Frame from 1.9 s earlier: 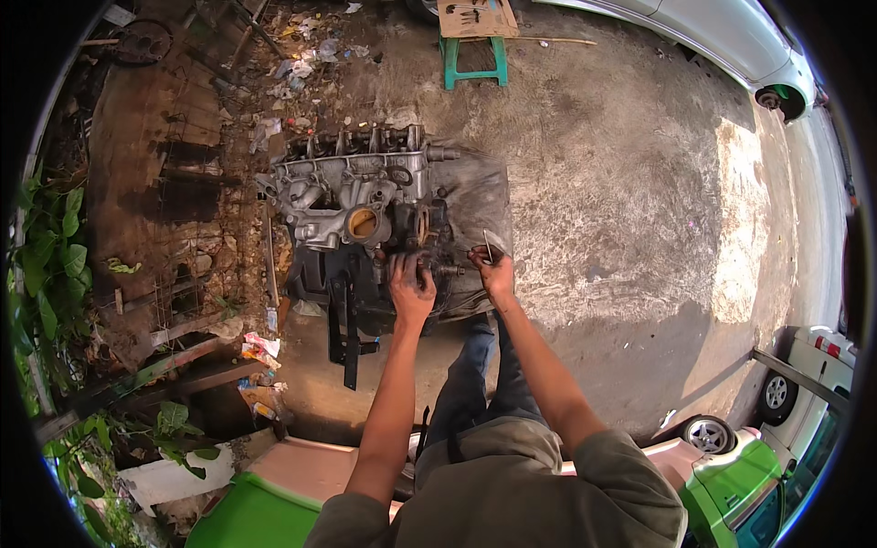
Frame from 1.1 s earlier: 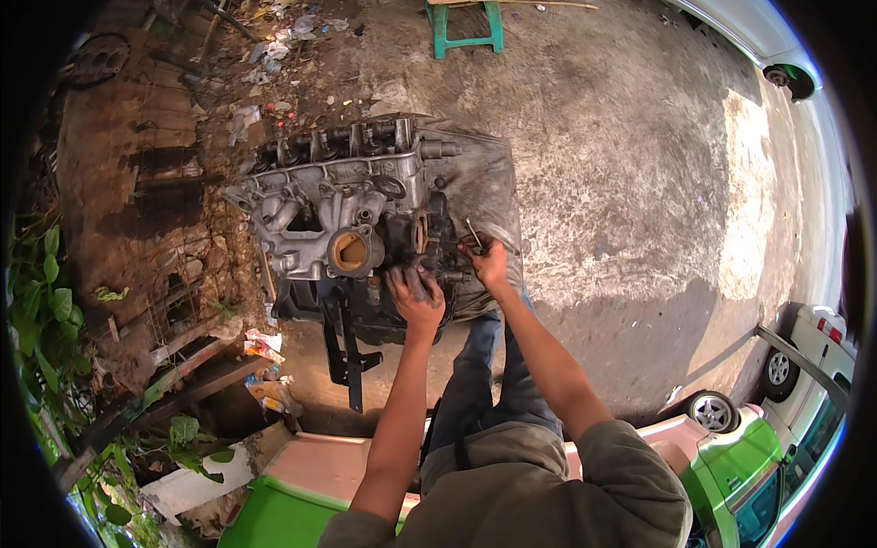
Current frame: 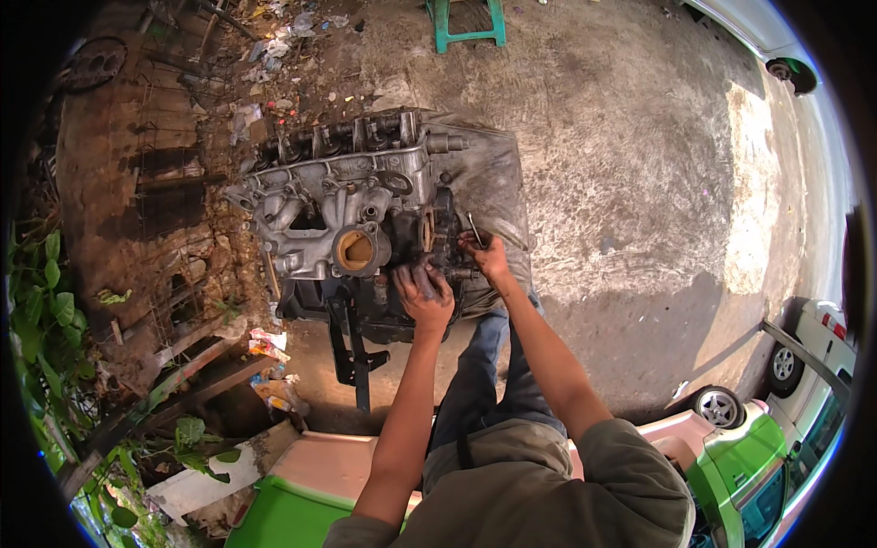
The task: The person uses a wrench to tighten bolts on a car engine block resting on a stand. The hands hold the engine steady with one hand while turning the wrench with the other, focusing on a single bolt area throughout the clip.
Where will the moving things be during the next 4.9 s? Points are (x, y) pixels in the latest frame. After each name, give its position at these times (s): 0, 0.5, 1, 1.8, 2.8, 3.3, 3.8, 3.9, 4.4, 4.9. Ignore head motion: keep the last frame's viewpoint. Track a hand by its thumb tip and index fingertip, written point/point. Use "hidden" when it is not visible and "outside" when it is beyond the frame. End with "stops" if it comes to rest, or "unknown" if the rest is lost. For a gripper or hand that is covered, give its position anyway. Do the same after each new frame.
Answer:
small metal wrench: (476, 232) (480, 231) (470, 250) (473, 255) (469, 233) (482, 229) (471, 227) stops
right hand: (460, 240)/(462, 236) (475, 234)/(476, 237) (472, 253)/(467, 242) (478, 260)/(470, 243) (460, 235)/(466, 240) (465, 238)/(468, 237) (461, 229)/(470, 234) stops

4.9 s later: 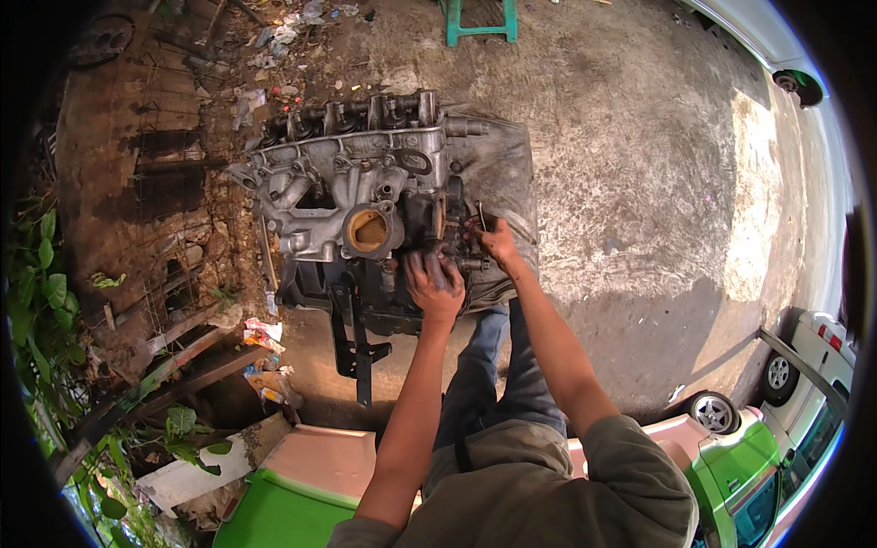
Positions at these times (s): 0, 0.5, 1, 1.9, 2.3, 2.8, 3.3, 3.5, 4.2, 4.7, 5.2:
small metal wrench: (482, 219) (502, 230) (494, 227) (482, 227) stops
left hand: (439, 257)/(437, 252) (436, 255)/(441, 250) (436, 256)/(438, 253) (431, 258)/(434, 250) (424, 272)/(424, 263) stops
right hand: (471, 220)/(468, 221) (488, 243)/(487, 236) (475, 239)/(479, 234) (467, 241)/(470, 238) stops

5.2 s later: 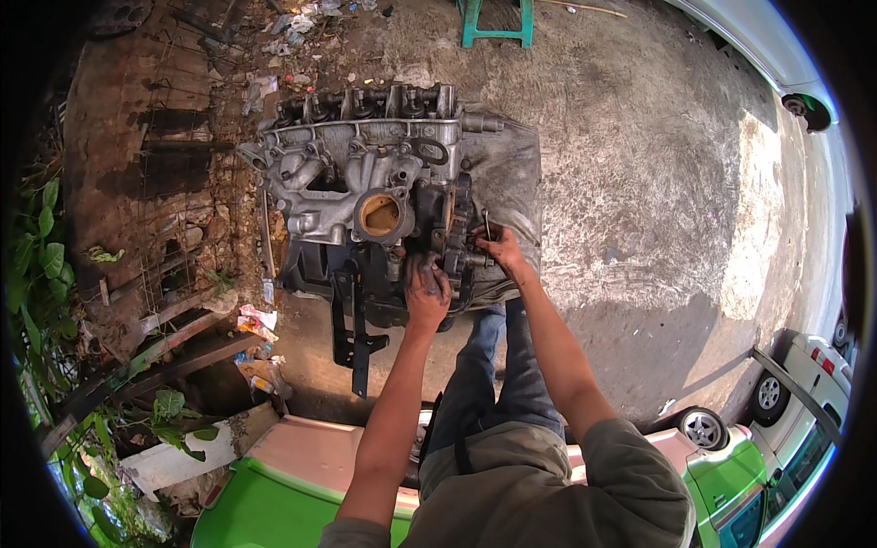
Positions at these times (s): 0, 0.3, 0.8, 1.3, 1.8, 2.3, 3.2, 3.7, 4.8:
small metal wrench: (488, 227) (488, 224) (491, 225) (498, 241) (488, 253) (489, 252) (489, 249) (491, 240) (490, 242)
right hand: (476, 241)/(474, 235) (475, 239)/(473, 233) (473, 241)/(473, 233) (496, 239)/(489, 242) (490, 268)/(478, 246) (492, 268)/(483, 248) (492, 265)/(481, 246) (489, 243)/(484, 239) (482, 250)/(482, 246)

